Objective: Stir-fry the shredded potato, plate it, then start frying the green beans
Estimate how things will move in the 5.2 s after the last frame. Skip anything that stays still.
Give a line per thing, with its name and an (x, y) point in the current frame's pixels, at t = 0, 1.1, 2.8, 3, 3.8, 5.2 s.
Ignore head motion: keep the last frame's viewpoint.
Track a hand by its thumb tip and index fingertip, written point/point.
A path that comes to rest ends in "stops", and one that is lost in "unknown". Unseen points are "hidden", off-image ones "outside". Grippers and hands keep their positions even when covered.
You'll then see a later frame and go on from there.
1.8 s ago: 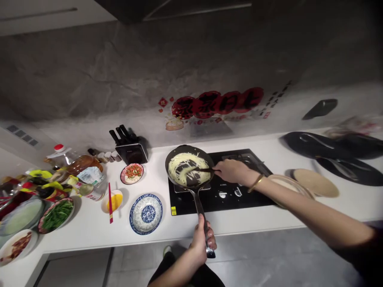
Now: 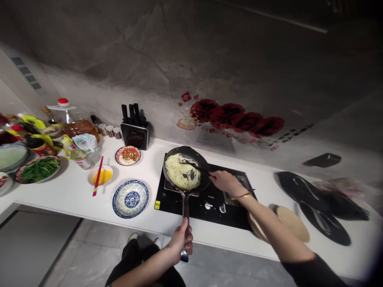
black spatula: (199, 167) hidden hidden hidden hidden (190, 177)
dark sauce bottle with red cap: (39, 146) (39, 146) (40, 143) (47, 147) (47, 144) (129, 180)
clear bottle with yellow cap: (80, 157) (80, 157) hidden hidden (102, 128) (102, 128)
left hand: (185, 215)/(189, 231) (154, 207)/(154, 208) (29, 135)/(25, 130) (29, 141)/(17, 136) (35, 139)/(22, 130) (135, 185)/(125, 172)

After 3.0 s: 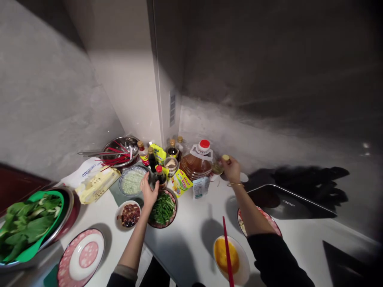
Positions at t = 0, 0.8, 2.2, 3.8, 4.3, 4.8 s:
dark sauce bottle with red cap: (160, 178) (161, 177) outside outside outside outside
left hand: (157, 180)/(150, 172) (163, 181)/(156, 170) outside outside outside outside

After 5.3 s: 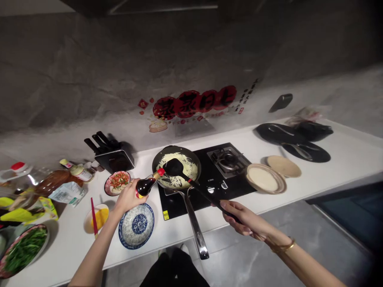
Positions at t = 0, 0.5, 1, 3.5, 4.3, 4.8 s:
black spatula: (190, 182) (193, 185) (195, 187) hidden hidden (101, 184)
dark sauce bottle with red cap: (145, 187) (148, 182) (148, 184) (56, 218) (62, 207) (55, 208)
left hand: (145, 194)/(143, 180) (146, 192)/(145, 178) (146, 192)/(145, 178) (69, 217)/(47, 217) (66, 207)/(53, 206) (62, 208)/(42, 211)

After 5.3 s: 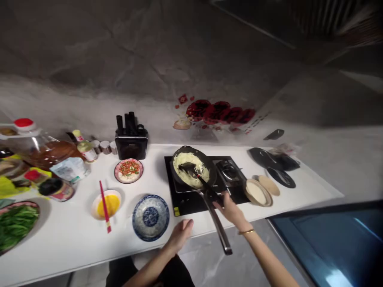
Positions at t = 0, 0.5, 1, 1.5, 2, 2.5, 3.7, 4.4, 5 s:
black spatula: (200, 179) (234, 190) (236, 172) (213, 175) (219, 179) (238, 176) (224, 169) (213, 171) (235, 175)
right hand: (218, 200)/(222, 193) (248, 190)/(238, 186) (249, 173)/(242, 172) (223, 180)/(215, 175) (240, 183)/(230, 178) (255, 171)/(248, 171) (236, 172)/(229, 170) (225, 175)/(218, 171) (253, 173)/(245, 173)

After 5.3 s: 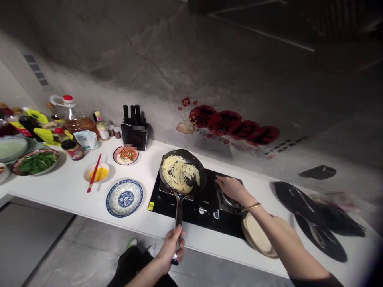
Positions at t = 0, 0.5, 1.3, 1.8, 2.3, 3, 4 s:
black spatula: (208, 176) (206, 183) (199, 186) (213, 177) (187, 175) (196, 167) (217, 187)
right hand: (216, 181)/(213, 178) (221, 185)/(216, 183) (217, 190)/(210, 186) (231, 184)/(225, 183) (200, 184)/(195, 179) (208, 178)/(205, 174) (238, 187)/(236, 188)

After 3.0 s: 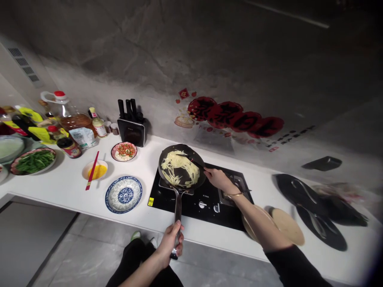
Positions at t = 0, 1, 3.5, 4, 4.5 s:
black spatula: (195, 163) (216, 182) hidden (193, 174) hidden
black frying pan with steel handle: (182, 167) (181, 168) (186, 173) (183, 170) (130, 178)
shredded potato: (180, 168) (180, 170) hidden (180, 169) (131, 178)
left hand: (179, 219)/(182, 229) (180, 219)/(182, 229) (180, 220)/(182, 229) (179, 218)/(184, 230) (32, 228)/(49, 219)
right hand: (207, 174)/(205, 170) (238, 182)/(236, 184) unknown

